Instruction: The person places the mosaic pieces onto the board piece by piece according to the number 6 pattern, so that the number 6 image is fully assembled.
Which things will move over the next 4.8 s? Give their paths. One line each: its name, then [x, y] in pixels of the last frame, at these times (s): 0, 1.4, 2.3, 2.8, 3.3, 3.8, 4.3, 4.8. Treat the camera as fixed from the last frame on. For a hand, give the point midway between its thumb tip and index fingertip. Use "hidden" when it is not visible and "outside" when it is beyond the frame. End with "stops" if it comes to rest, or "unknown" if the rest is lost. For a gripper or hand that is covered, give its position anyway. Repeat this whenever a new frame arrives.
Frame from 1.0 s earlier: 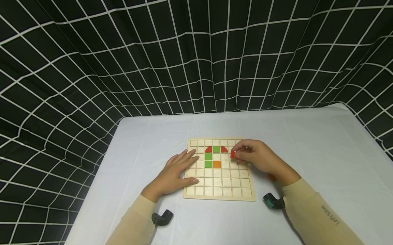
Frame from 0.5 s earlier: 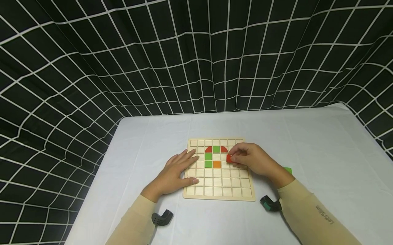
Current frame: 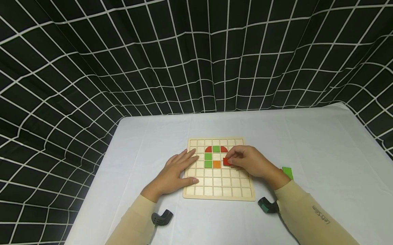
right hand: [232, 161] [231, 162] [230, 161] [230, 161] [234, 155] [243, 149] [252, 148] [263, 148]

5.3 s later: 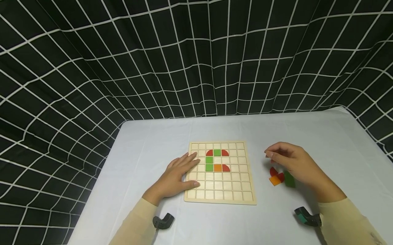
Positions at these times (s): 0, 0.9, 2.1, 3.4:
right hand: [270, 154] [284, 160] [288, 172] [288, 173]

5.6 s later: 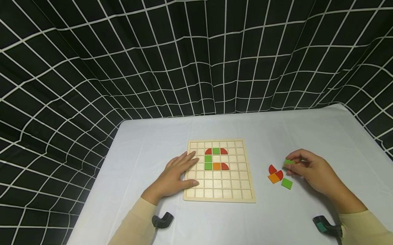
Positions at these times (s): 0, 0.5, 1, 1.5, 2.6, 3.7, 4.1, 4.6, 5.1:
green square tile: [288, 163] [288, 162] [279, 165] [269, 168] [254, 173] [237, 169] [233, 169] [226, 168] [217, 169]
right hand: [292, 163] [291, 162] [281, 165] [272, 168] [258, 172] [240, 166] [237, 167] [230, 167] [221, 167]

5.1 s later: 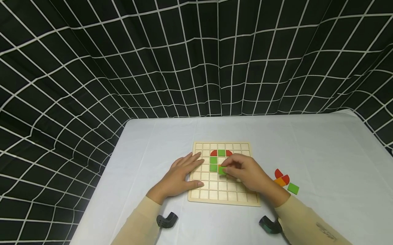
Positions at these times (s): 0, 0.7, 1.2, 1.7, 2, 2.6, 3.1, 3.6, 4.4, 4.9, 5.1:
green square tile: [222, 171] [214, 172] [214, 175] stops
right hand: [226, 170] [218, 170] [218, 173] [217, 174] [217, 175] [218, 175] [217, 175] [218, 173] [219, 169] [222, 166] [226, 163]

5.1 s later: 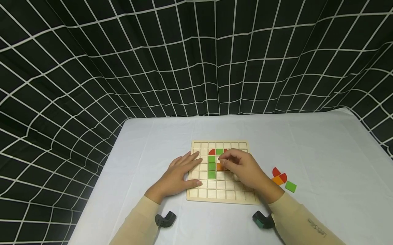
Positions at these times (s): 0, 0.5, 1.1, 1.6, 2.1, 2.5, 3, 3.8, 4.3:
right hand: [224, 162] [233, 156] [249, 150] [263, 153] [275, 155] [281, 158] [279, 165] [277, 172] [278, 173]

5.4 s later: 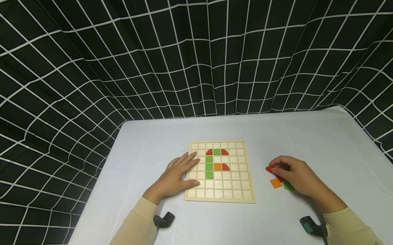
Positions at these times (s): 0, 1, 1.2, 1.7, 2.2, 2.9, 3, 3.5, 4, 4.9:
red quarter-circle tile: [270, 169] [270, 167] [269, 167] [264, 168] [254, 172] [236, 179] [234, 179] [223, 183] [214, 183] [210, 183]
right hand: [275, 168] [276, 165] [275, 165] [270, 166] [260, 171] [243, 178] [241, 178] [229, 182] [219, 182] [215, 182]

